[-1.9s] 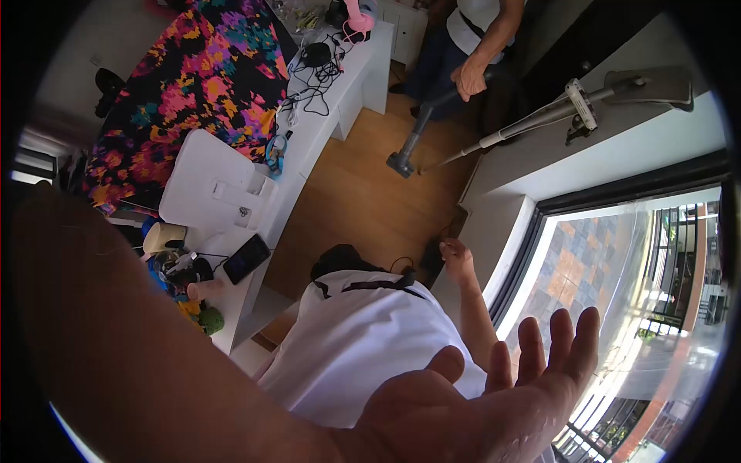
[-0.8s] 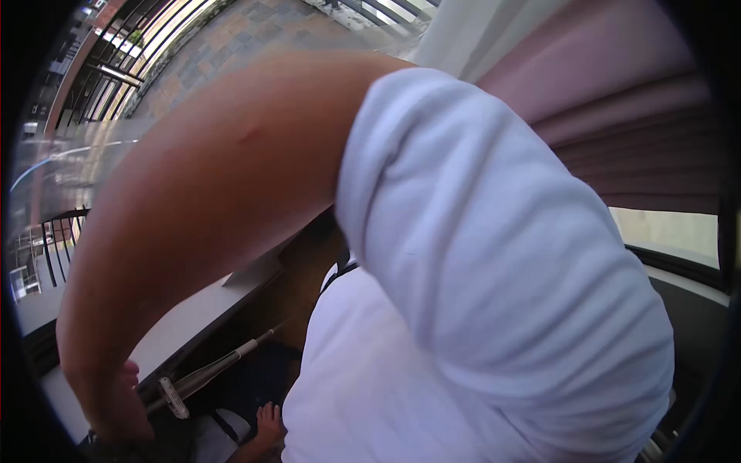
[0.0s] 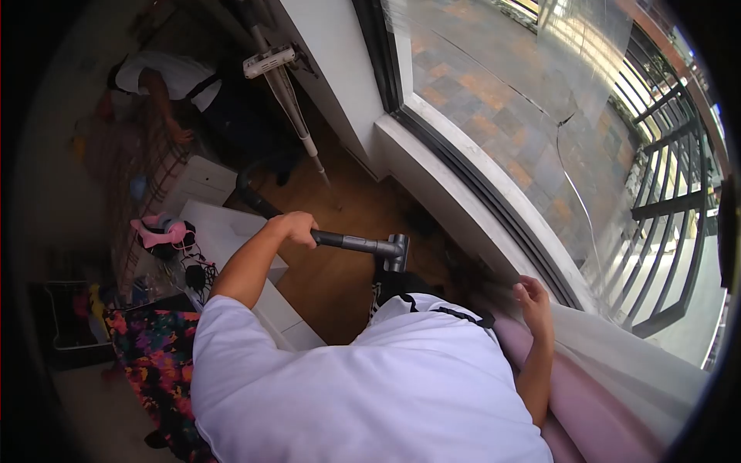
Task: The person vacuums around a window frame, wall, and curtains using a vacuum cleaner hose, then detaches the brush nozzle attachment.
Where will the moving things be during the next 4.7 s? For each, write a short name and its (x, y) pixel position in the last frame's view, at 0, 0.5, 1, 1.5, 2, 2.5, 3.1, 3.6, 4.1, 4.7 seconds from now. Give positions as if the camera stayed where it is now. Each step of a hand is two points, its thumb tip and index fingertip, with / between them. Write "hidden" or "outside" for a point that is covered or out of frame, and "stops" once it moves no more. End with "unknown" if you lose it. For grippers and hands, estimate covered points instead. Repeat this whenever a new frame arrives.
black vacuum hose wand with brush nozzle: (342, 241) (418, 270) (439, 243) (444, 236) (453, 235) (454, 230) (432, 214) (429, 265) (481, 321) (538, 321)
white sheer curtain: (625, 365) (625, 365) (625, 365) (625, 365) (625, 365) (625, 365) (625, 365) (608, 366) (615, 415) (599, 451)
pink curtain: (591, 411) (591, 411) (591, 411) (591, 411) (591, 411) (591, 411) (591, 411) (536, 363) (536, 418) outside
left hand: (310, 250)/(314, 240) (389, 281)/(391, 260) (409, 255)/(402, 246) (406, 240)/(414, 230) (415, 249)/(417, 241) (413, 242)/(413, 233) (382, 236)/(381, 221) (379, 271)/(382, 257) (428, 318)/(428, 301) (504, 329)/(500, 310)
right hand: (518, 284)/(518, 278) (492, 241)/(485, 246) (510, 225)/(511, 213) (532, 251)/(515, 266) (510, 227)/(509, 232) (508, 220)/(504, 225) (507, 236)/(500, 251) (590, 327)/(601, 347) (595, 393)/(593, 405) (575, 429)/(570, 444)

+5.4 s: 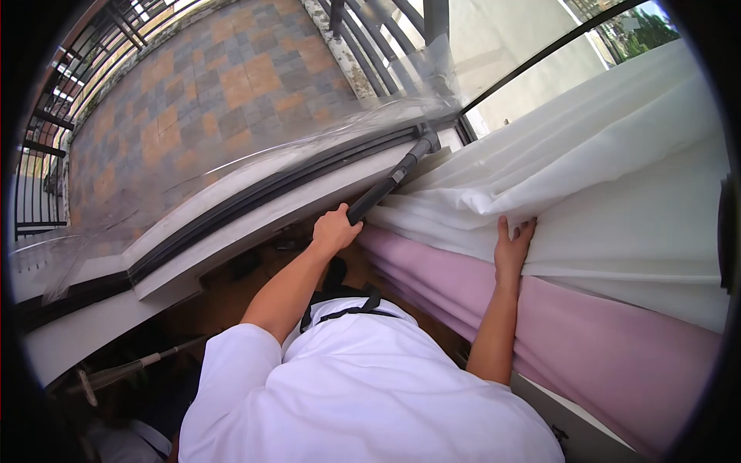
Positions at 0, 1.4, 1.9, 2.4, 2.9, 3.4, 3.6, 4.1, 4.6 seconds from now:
black vacuum hose wand with brush nozzle: (380, 192) (188, 301) (266, 242) (382, 189) (396, 175) (402, 167) (418, 194) (449, 251) (414, 204)
white sheer curtain: (579, 185) (545, 192) (585, 195) (590, 189) (605, 248) (604, 283) (607, 294) (600, 341) (600, 348)
pink curtain: (591, 353) (561, 341) (580, 347) (579, 324) (575, 375) (565, 387) (562, 401) (543, 433) (538, 433)
left hand: (359, 226)/(341, 216) (178, 345)/(169, 340) (236, 289)/(228, 279) (351, 225)/(339, 213) (366, 204)/(355, 192) (368, 203)/(359, 190) (378, 222)/(371, 211) (407, 262)/(407, 249) (375, 227)/(372, 213)
right hand: (503, 217)/(534, 215) (490, 219)/(526, 214) (492, 221)/(527, 215) (459, 117)/(476, 112) (510, 218)/(533, 209) (499, 234)/(515, 228) (502, 249)/(509, 258) (501, 279)/(508, 287) (500, 278)/(508, 286)

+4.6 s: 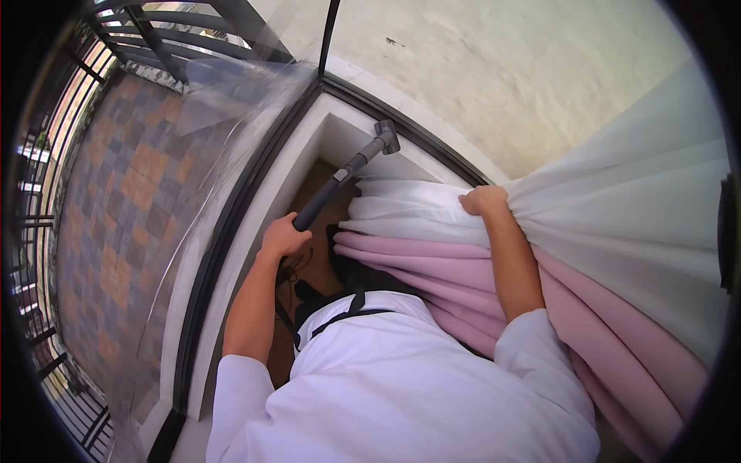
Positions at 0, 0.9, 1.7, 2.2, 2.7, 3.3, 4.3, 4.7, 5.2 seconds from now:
black vacuum hose wand with brush nozzle: (331, 188) (332, 174) (287, 154) (271, 181) (240, 299) (242, 402) (245, 452) (244, 443) (268, 414)
white sheer curtain: (608, 214) (600, 199) (594, 171) (593, 178) (544, 151) (543, 115) (474, 179) (460, 339) (448, 274)
pink curtain: (591, 330) (587, 311) (592, 292) (588, 298) (596, 253) (494, 219) hidden hidden hidden
left hand: (310, 235)/(301, 223) (303, 211)/(295, 193) (281, 203)/(259, 186) (270, 240)/(254, 232) (253, 352)/(242, 347) (274, 433)/(265, 430) (269, 441)/(273, 438) (265, 427)/(271, 424) (307, 409)/(311, 408)
right hand: (463, 198)/(476, 198) (449, 196)/(464, 192) (438, 192)/(453, 185) (442, 186)/(456, 182) (432, 178)/(449, 170) (430, 173)/(446, 160) (399, 269)/(384, 248) (384, 352)/(346, 338) (391, 325)/(357, 302)

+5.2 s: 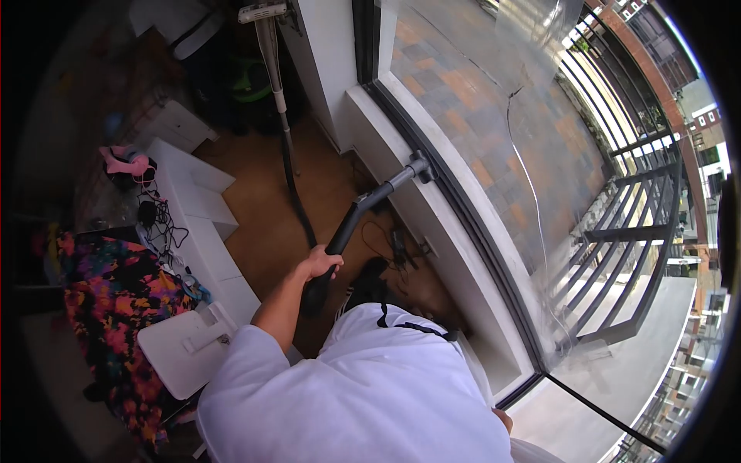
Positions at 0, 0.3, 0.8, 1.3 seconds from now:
black vacuum hose wand with brush nozzle: (355, 213) (321, 163) (330, 166) (337, 168)
left hand: (343, 259)/(338, 260) (326, 203)/(323, 208) (337, 205)/(334, 208) (347, 201)/(344, 207)
right hand: (479, 420)/(502, 408) (476, 403)/(488, 395) (466, 412)/(486, 401) (480, 414)/(486, 411)

